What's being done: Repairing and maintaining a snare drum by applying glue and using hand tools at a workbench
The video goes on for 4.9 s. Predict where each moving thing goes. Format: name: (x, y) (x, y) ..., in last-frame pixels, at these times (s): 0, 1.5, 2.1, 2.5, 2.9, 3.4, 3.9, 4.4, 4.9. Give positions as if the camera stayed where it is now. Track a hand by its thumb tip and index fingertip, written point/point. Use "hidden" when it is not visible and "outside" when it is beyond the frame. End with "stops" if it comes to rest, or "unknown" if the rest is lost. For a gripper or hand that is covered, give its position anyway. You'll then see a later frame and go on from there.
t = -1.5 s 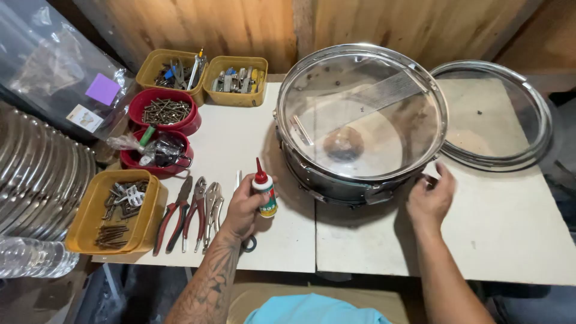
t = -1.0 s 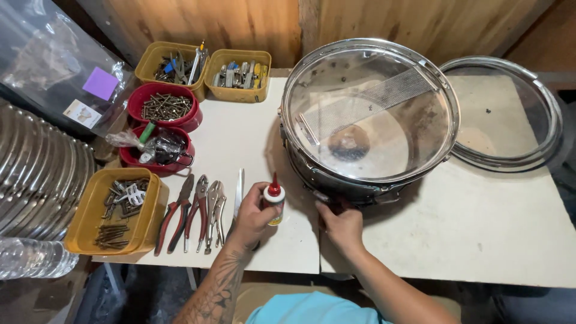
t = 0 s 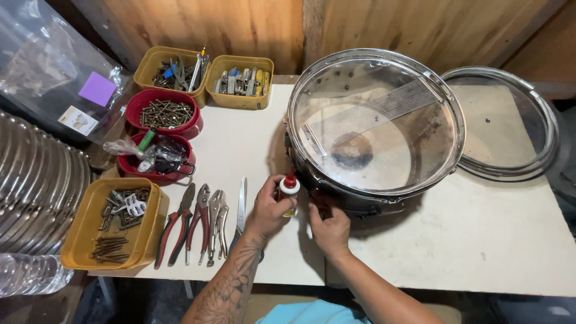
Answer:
white glue bottle with red nozzle: (289, 192) (277, 195) (276, 183) (278, 180) (278, 179) (279, 178) (268, 190) stops
left hand: (296, 203)/(291, 182) (281, 211)/(278, 187) (271, 194)/(280, 175) (272, 189)/(281, 174) (272, 187)/(282, 173) (273, 185)/(283, 172) (278, 207)/(269, 183) (278, 186)/(266, 173) (277, 190)/(266, 175)
right hand: (311, 204)/(317, 209) (306, 216)/(310, 201) (306, 215)/(309, 201) (305, 215)/(308, 201) (305, 215)/(307, 201) (304, 215)/(307, 201) (307, 218)/(310, 203) (313, 231)/(317, 209) (316, 241)/(317, 232)

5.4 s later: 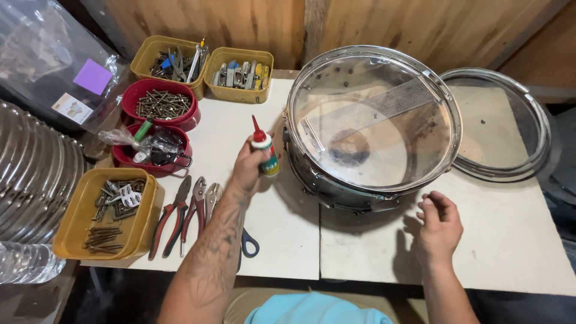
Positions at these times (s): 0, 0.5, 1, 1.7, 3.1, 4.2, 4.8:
snare drum with clear head: (373, 129) (371, 131) (348, 128) (317, 124) (316, 124) (331, 116) (331, 116)
white glue bottle with red nozzle: (265, 152) (273, 158) (268, 199) (262, 216) (270, 212) (271, 191) (273, 184)
left hand: (268, 158)/(269, 136) (274, 162)/(278, 146) (272, 208)/(272, 188) (267, 225)/(266, 201) (275, 218)/(270, 198) (264, 203)/(271, 178) (266, 193)/(274, 173)
right hand: (428, 201)/(432, 195) (419, 207)/(422, 198) (423, 170)/(422, 162) (393, 133)/(391, 127) (386, 159)/(389, 149) (323, 222)/(334, 214) (327, 220)/(336, 214)

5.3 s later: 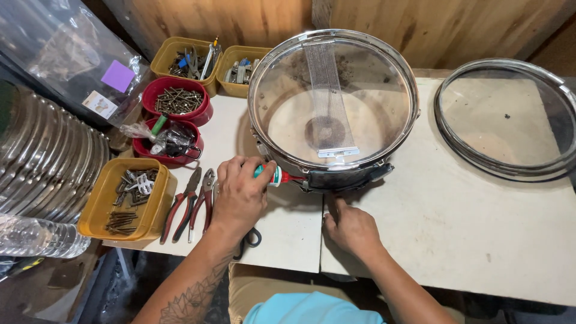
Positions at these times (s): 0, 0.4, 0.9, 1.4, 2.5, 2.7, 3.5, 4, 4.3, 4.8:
snare drum with clear head: (332, 110) (332, 110) (332, 110) (332, 110) (332, 108) (331, 112) (365, 136) stops
white glue bottle with red nozzle: (270, 176) (271, 175) (262, 185) (222, 137) (214, 118) stops
left hand: (264, 181)/(273, 166) (264, 180)/(274, 166) (255, 196)/(263, 176) (234, 141)/(220, 131) (279, 187)/(268, 176) (278, 187)/(268, 170) (288, 208)/(290, 187) (269, 175)/(266, 165) (267, 130)/(264, 124) (287, 90)/(285, 98)
right hand: (329, 216)/(339, 212) (328, 217)/(339, 211) (329, 218)/(340, 213) (330, 217)/(340, 210) (335, 198)/(343, 207) (339, 206)/(344, 211) (367, 237)/(373, 238) (434, 220)/(435, 220) (491, 161)/(487, 155) (453, 94)/(449, 101)

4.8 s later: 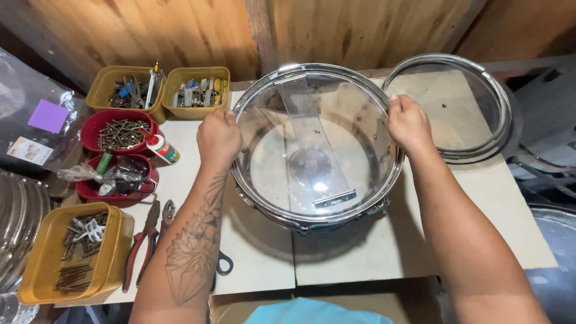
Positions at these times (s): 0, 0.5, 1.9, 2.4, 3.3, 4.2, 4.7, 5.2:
left hand: (233, 113)/(233, 120) (225, 115)/(231, 121) (314, 183)/(275, 148) (314, 185)/(280, 152) (310, 184)/(278, 152) (305, 181)/(279, 148) (303, 182)/(278, 150) (302, 168)/(271, 135)
right hand: (392, 96)/(390, 103) (397, 102)/(393, 109) (378, 108)/(389, 96) stops

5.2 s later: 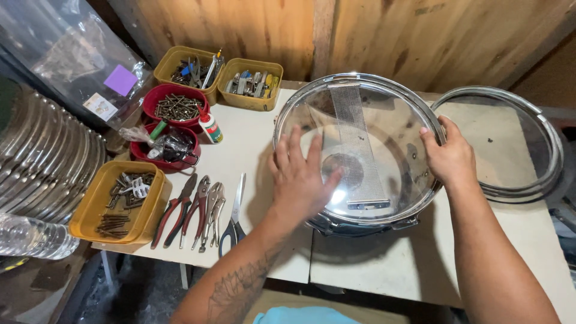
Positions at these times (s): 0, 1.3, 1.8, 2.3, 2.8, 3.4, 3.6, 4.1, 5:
left hand: (341, 166)/(318, 131) (306, 125)/(279, 105) (306, 124)/(279, 105) (257, 123)/(243, 111) (116, 198)/(125, 196) (98, 235)/(107, 226) (99, 234)/(105, 226) (100, 237)/(101, 228) (128, 222)/(117, 227)
right hand: (424, 129)/(440, 119) (424, 129)/(441, 118) (423, 129)/(440, 117) (476, 137)/(474, 126) (468, 230)/(455, 225) (468, 225)/(452, 229) stops

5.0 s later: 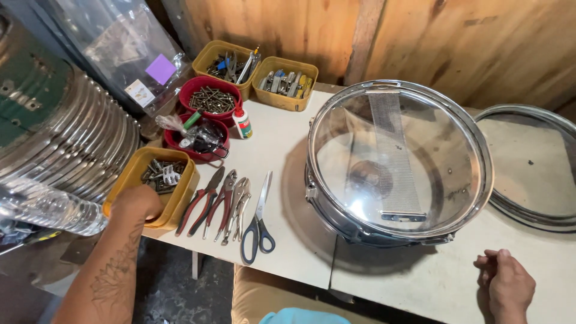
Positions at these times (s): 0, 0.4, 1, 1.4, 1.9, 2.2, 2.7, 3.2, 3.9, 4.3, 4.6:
bunch of metal tension rods: hidden hidden hidden hidden hidden hidden hidden hidden hidden (146, 166) (251, 185)
left hand: (159, 208)/(147, 212) (154, 220)/(142, 213) (149, 206)/(147, 205) (144, 198)/(145, 199) (143, 196)/(147, 192) (146, 200)/(145, 194) (138, 195)/(140, 193) (135, 204)/(142, 197) (138, 208)/(139, 204) (157, 177)/(159, 168) (248, 190)/(255, 182)
right hand: (504, 251)/(485, 254) (506, 243)/(500, 241) (364, 203)/(371, 187) (366, 207)/(370, 190) (372, 199)/(377, 188) (372, 195)/(379, 182) (373, 201)/(376, 187) (373, 202)/(377, 187) stops

